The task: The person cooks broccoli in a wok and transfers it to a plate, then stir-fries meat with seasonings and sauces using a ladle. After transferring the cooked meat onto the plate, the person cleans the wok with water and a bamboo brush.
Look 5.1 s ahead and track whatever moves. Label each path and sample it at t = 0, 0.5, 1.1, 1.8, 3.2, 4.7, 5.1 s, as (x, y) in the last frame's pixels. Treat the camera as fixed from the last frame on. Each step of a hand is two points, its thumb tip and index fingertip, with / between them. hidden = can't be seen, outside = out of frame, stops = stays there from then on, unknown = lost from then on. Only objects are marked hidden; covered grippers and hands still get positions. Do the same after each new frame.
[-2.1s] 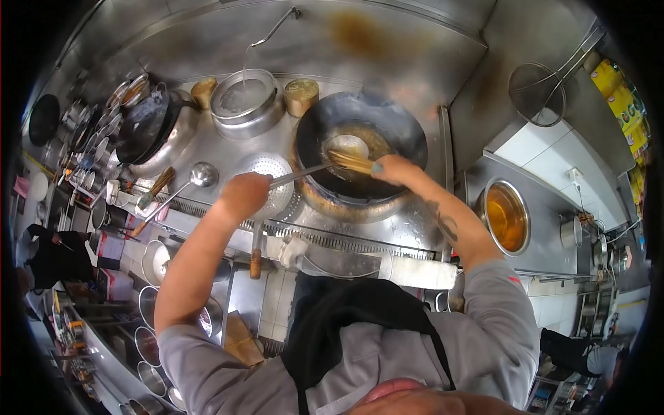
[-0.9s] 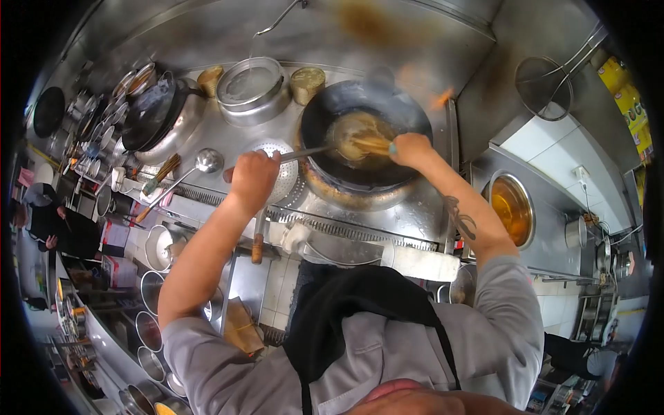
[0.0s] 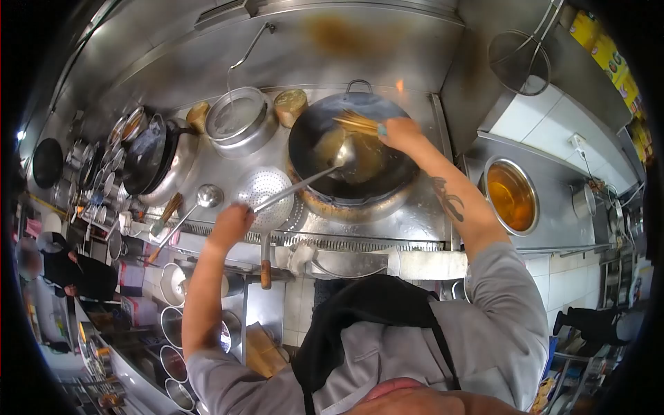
bamboo wok brush: (364, 126) (390, 149) (393, 156) (385, 159) (473, 144) (348, 161) (321, 146)
long steel ladle: (301, 185) (306, 187) (305, 186) (303, 182) (372, 152) (434, 213) (434, 213)
left hand: (253, 216)/(248, 216) (267, 234)/(258, 233) (266, 239)/(261, 239) (264, 238)/(257, 238) (341, 235)/(337, 220) (361, 203)/(359, 205) (358, 206)/(358, 205)
right hand: (382, 137)/(386, 130) (409, 151)/(414, 142) (405, 162)/(411, 159) (396, 164)/(401, 159) (484, 174)/(488, 165) (370, 172)/(371, 162) (340, 154)/(347, 148)

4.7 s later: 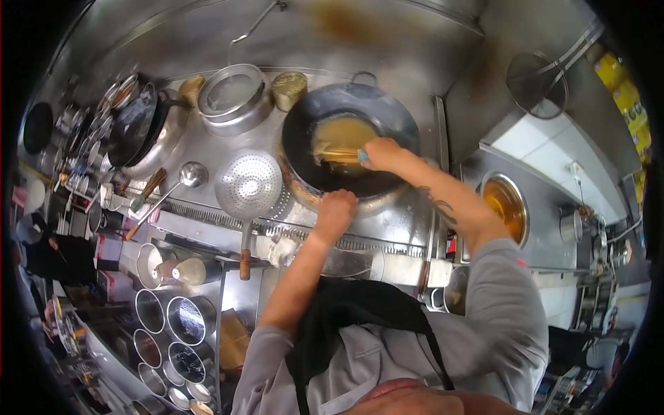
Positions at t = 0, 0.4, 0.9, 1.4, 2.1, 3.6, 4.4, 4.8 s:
bamboo wok brush: (345, 156) (319, 135) (338, 162) (348, 138) (350, 138) (354, 158) (366, 123) (361, 148)
left hand: (354, 202)/(352, 203) (351, 205)/(351, 204) (298, 243)/(292, 229) (266, 290)/(256, 275) (261, 278)/(249, 260) (257, 288)/(248, 269) (270, 282)/(261, 263) (270, 285)/(263, 266)
right hand: (368, 170)/(370, 160) (338, 147)/(345, 141) (360, 167)/(363, 155) (362, 149)/(367, 143) (358, 147)/(361, 140) (369, 166)/(374, 159) (374, 137)/(381, 135) (372, 159)/(379, 155)

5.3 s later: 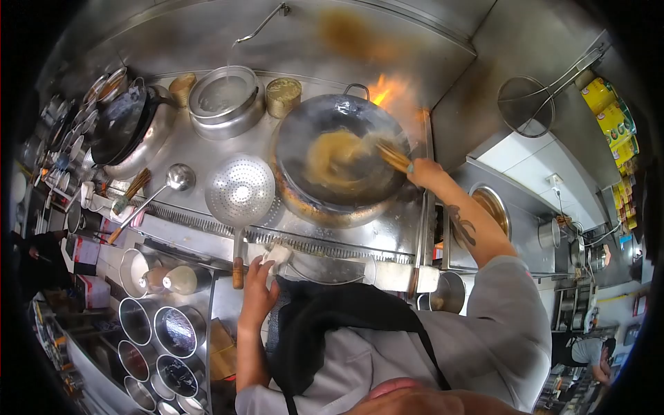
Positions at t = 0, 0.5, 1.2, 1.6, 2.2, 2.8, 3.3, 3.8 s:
bamboo wok brush: (397, 160) (321, 143) (377, 154) (369, 151) (370, 159) (354, 182) (376, 155) (317, 162)
left hand: (273, 283)/(271, 263) (274, 292)/(271, 273) (274, 275)/(270, 254) (274, 278)/(270, 256) (267, 277)/(261, 254) (272, 283)/(265, 261) (279, 274)/(262, 249) (279, 265)/(266, 247)
right hand: (408, 180)/(414, 177) (330, 158)/(338, 158) (391, 167)/(400, 162) (381, 164)/(380, 158) (383, 166)/(386, 161) (374, 191)/(378, 186) (387, 169)/(393, 165) (332, 177)/(337, 174)

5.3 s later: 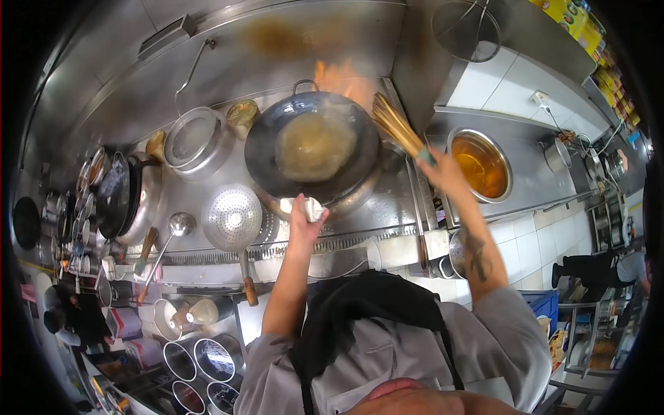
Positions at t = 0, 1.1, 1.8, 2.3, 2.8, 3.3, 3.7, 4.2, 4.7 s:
black wok: (312, 148) (319, 156) (333, 138) (342, 139) (301, 168) (308, 148) stops
bamboo wok brush: (403, 132) (376, 179) (325, 134) (344, 119) (407, 121) outside (309, 88) (275, 151) (278, 146)
white folded cloth: (305, 209) (308, 216) (328, 176) (339, 179) (261, 219) (298, 205) (291, 203) stops
left hand: (300, 193)/(307, 195) (306, 213)/(301, 209) (321, 179)/(307, 173) (325, 187)/(297, 167) (264, 216)/(259, 212) (311, 198)/(308, 196) (310, 198)/(309, 196) (312, 198)/(312, 198) (308, 197)/(314, 200)
right hand: (419, 162)/(426, 152) (396, 205)/(388, 205) (332, 144)/(330, 153) (349, 150)/(345, 155) (416, 151)/(420, 139) outside (316, 84)/(308, 94) (290, 164)/(296, 161) (293, 155)/(300, 154)

